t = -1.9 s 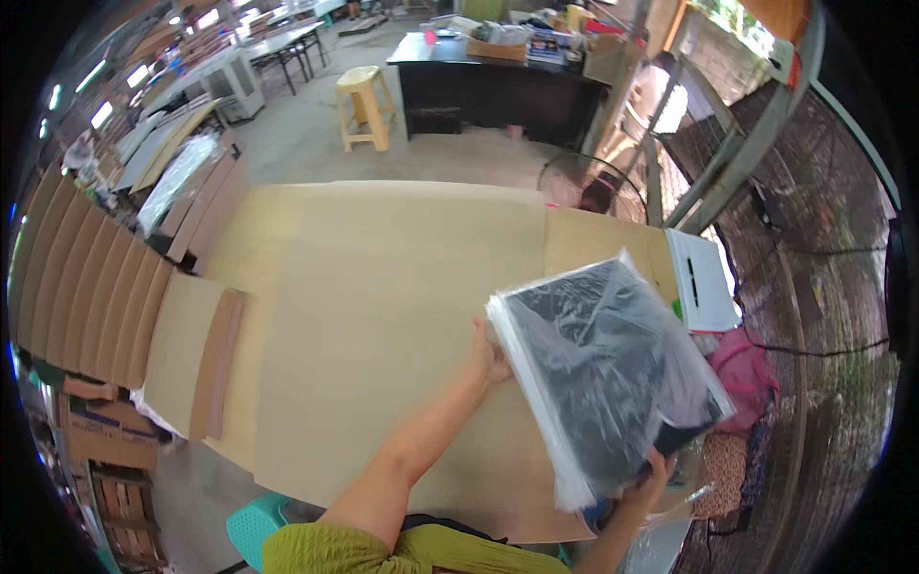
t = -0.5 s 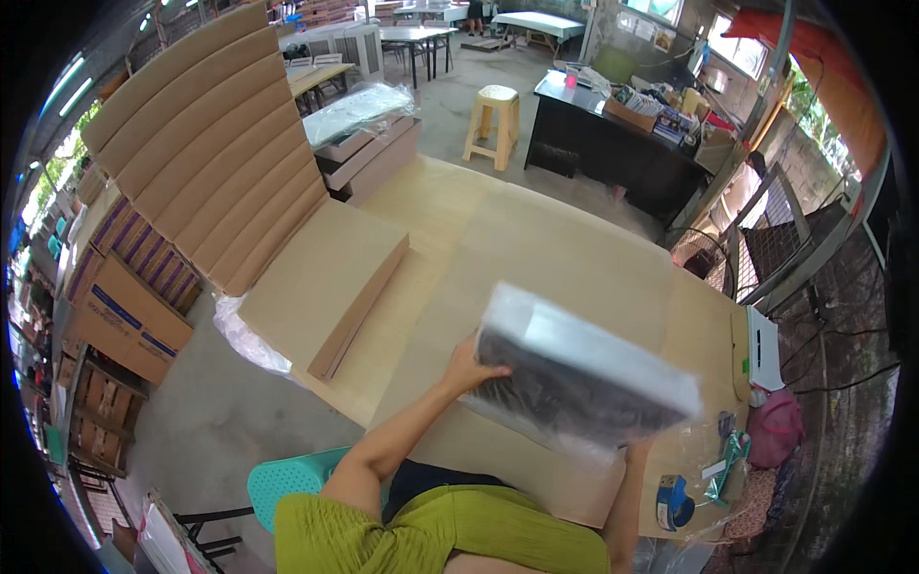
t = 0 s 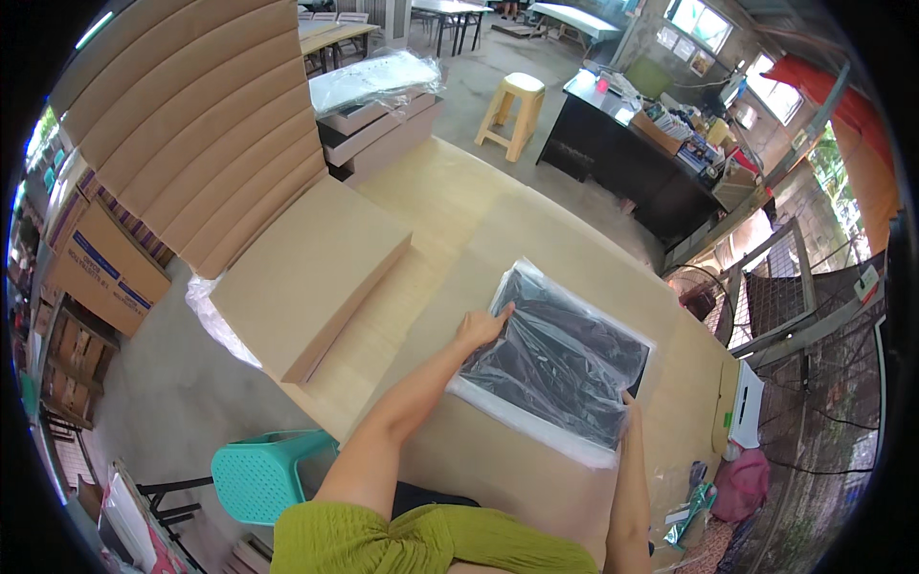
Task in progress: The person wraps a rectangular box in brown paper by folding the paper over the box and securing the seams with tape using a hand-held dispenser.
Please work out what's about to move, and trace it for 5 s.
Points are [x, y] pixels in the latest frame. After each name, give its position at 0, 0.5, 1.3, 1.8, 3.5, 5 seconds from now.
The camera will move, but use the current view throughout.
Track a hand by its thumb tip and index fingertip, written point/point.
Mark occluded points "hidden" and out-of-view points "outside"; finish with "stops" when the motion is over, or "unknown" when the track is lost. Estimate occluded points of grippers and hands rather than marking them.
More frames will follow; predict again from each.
plastic-wrapped black rectangular pack: [554, 362] [552, 365] [550, 363] [569, 377] [550, 364] [550, 364]
brown wrapping paper sheet: [495, 438] [495, 438] [495, 438] [495, 438] [492, 433] [511, 414]
left hand: [515, 308]/[485, 325] [522, 318]/[486, 324] [467, 356]/[468, 351] [473, 361]/[473, 358] [420, 497]/[458, 479] [526, 413]/[545, 383]
right hand: [622, 387]/[610, 389] [620, 390]/[613, 401] [626, 422]/[618, 413] [621, 441]/[612, 447] [570, 500]/[578, 487] [588, 412]/[599, 403]

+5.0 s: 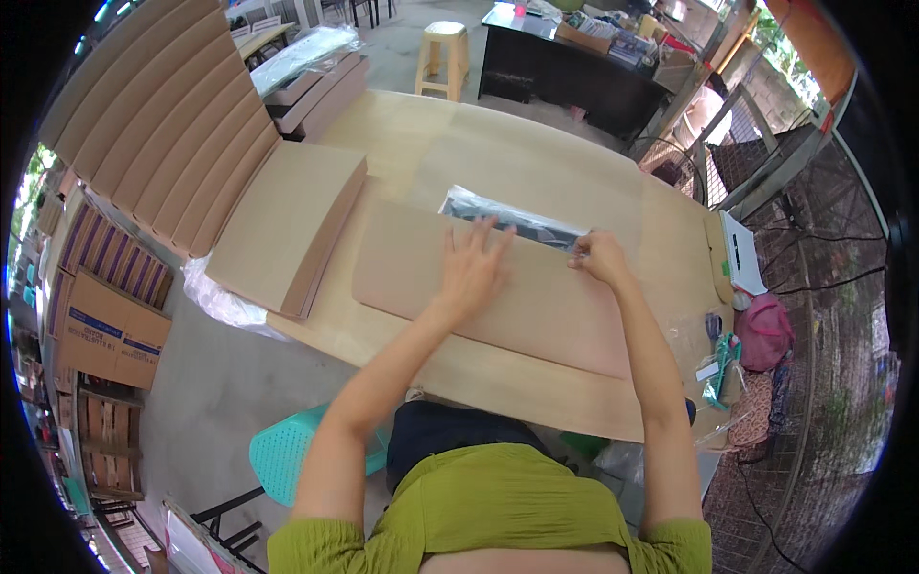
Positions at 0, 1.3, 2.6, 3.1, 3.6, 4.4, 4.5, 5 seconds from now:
brown wrapping paper sheet: [503, 294] [504, 330] [503, 265] [495, 243] [502, 255] [492, 287] [505, 290] [509, 296]
left hand: [505, 267]/[511, 230] [521, 327]/[522, 295] [532, 298]/[492, 265] [529, 290]/[494, 259] [533, 301]/[503, 268] [441, 247]/[427, 220] [433, 248]/[412, 220] [515, 331]/[483, 281]
right hand: [572, 264]/[579, 253] [545, 179]/[552, 169] [526, 251]/[529, 255] [524, 248]/[528, 253] [532, 260]/[535, 255] [512, 299]/[507, 285] [522, 303]/[517, 290] [520, 297]/[520, 297]

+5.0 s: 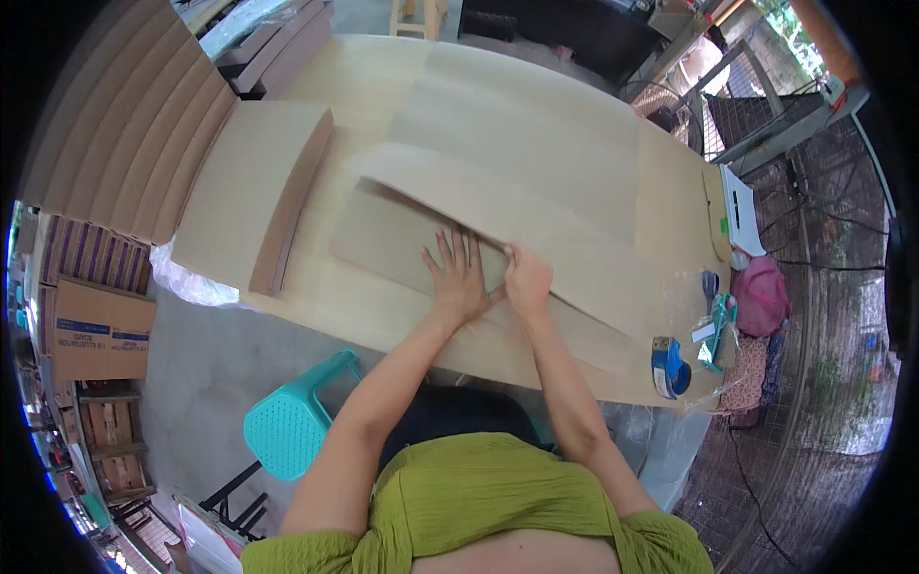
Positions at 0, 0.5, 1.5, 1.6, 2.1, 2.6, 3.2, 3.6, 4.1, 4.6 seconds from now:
brown wrapping paper sheet: [495, 247] [487, 245] [477, 246] [489, 245] [496, 241] [478, 218] [494, 245] [481, 236] [494, 247] [491, 242]
left hand: [503, 289]/[467, 237] [503, 284]/[469, 232] [418, 288]/[450, 225] [420, 288]/[452, 225] [417, 293]/[448, 227] [415, 289]/[449, 234] [421, 292]/[450, 228] [421, 290]/[452, 218] [508, 306]/[484, 256] [517, 296]/[495, 251]
right hand: [508, 254]/[508, 253] [508, 242]/[510, 245] [463, 310]/[477, 251] [452, 301]/[462, 244] [607, 289]/[594, 271] [471, 189]/[464, 151] [611, 248]/[633, 217] [506, 281]/[511, 249] [515, 261]/[514, 256] [518, 253]/[521, 254]

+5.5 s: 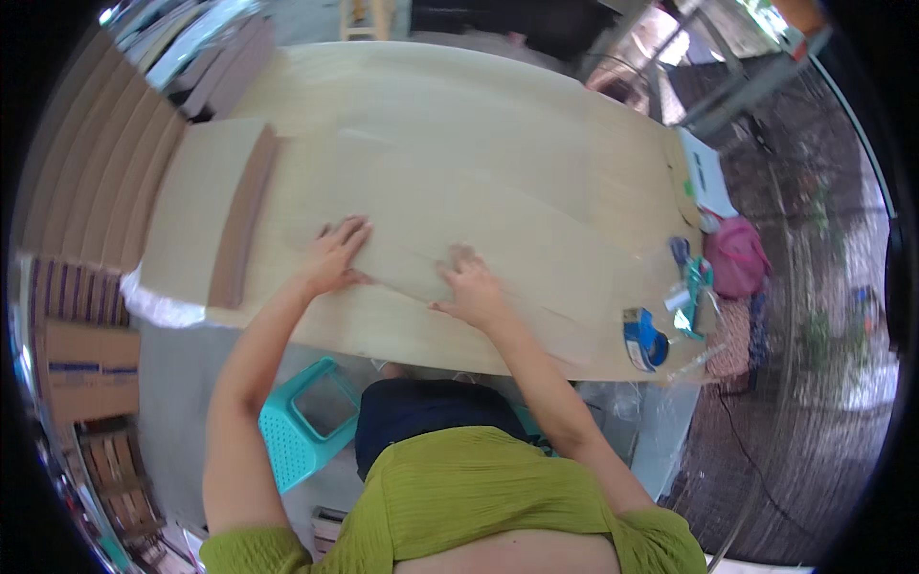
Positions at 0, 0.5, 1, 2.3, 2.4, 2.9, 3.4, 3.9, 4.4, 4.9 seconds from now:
brown wrapping paper sheet: [457, 247] [460, 251] [434, 238] [438, 246] [442, 247] [469, 239] stops
blue tape dispenser: [645, 340] [642, 333] [484, 247] [572, 325] [604, 352] [535, 269] [332, 168] [500, 225] stops
left hand: [360, 285]/[364, 226] [356, 286]/[359, 224] [361, 283]/[362, 226] [361, 283]/[392, 230] [377, 292]/[396, 233] [458, 392]/[476, 354] [420, 383]/[435, 350] [441, 353]/[466, 347] [500, 401]/[538, 391] [459, 347]/[491, 350]
right hand: [442, 302]/[450, 261] [630, 351]/[647, 321] [495, 285]/[490, 221] [574, 340]/[571, 326] [595, 352]/[588, 337] [530, 298]/[547, 247] [329, 201]/[336, 152] [490, 328]/[519, 310] [424, 492]/[428, 490] [461, 429]/[469, 426]

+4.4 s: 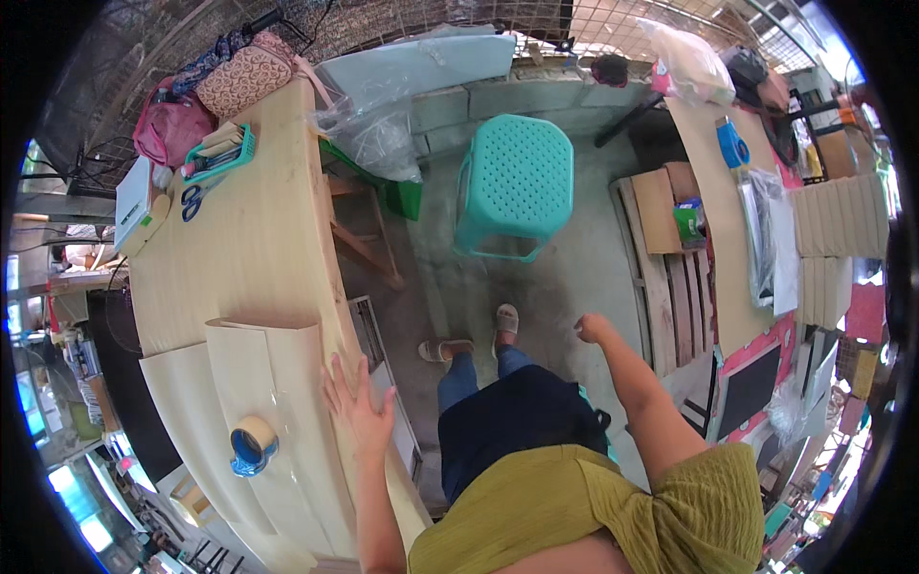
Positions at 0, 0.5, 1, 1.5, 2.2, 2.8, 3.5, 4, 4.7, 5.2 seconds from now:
clear plastic bag with white label: hidden hidden hidden [442, 279] [280, 235] [266, 257] [235, 235] [252, 151] [244, 166] [244, 166]
small teal tool basket: [218, 152] [218, 152] [218, 152] [218, 152] [218, 152] [218, 152] [216, 154] [224, 104] [251, 127] [261, 107]
blue-handled scissors: [197, 198] [197, 198] [197, 198] [197, 198] [197, 198] [197, 198] [197, 198] [197, 198] [206, 239] [241, 153]
left hand: [390, 392]/[363, 360] [373, 411]/[362, 382] [382, 419]/[370, 395] [387, 405]/[379, 374] [261, 270]/[260, 248] [212, 282]/[210, 280] [211, 268]/[191, 272] [231, 156]/[219, 148] [208, 224]/[205, 232] [263, 156]/[239, 171]
right hand: [574, 336]/[572, 328] [495, 305]/[493, 291] [468, 286]/[466, 279] [441, 261]/[428, 262] [194, 165]/[180, 178] [278, 199]/[268, 166] [248, 161]/[212, 130] [264, 105]/[218, 73] [282, 137]/[248, 99] [287, 124]/[251, 93]

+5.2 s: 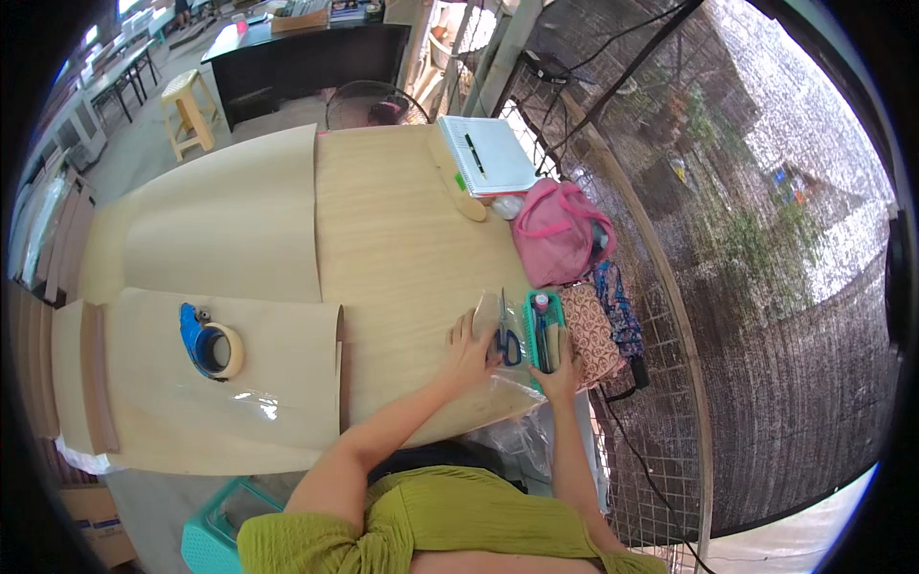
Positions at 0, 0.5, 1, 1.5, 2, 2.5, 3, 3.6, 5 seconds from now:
brown wrapping paper sheet: [223, 380] [223, 380] [190, 374] [202, 358] [191, 363] [197, 325] [211, 309] [201, 321] [199, 305]
blue tape dispenser: [211, 343] [211, 343] [194, 336] [435, 323] [436, 349] [436, 349] [436, 349] [436, 349] hidden
left hand: [498, 356]/[487, 324] [457, 401]/[457, 363] [207, 426]/[184, 423] [181, 417]/[175, 419] [188, 405]/[179, 417] [152, 346]/[144, 354] [163, 281]/[161, 278] [288, 464]/[271, 430] [232, 368]/[227, 334]
right hand: [527, 366]/[566, 326] [510, 340]/[528, 307] [211, 381]/[180, 332] [420, 342]/[429, 301] [218, 309]/[213, 279] [216, 282]/[227, 263] [238, 289]/[252, 258] [260, 345]/[222, 326] [239, 373]/[235, 327]

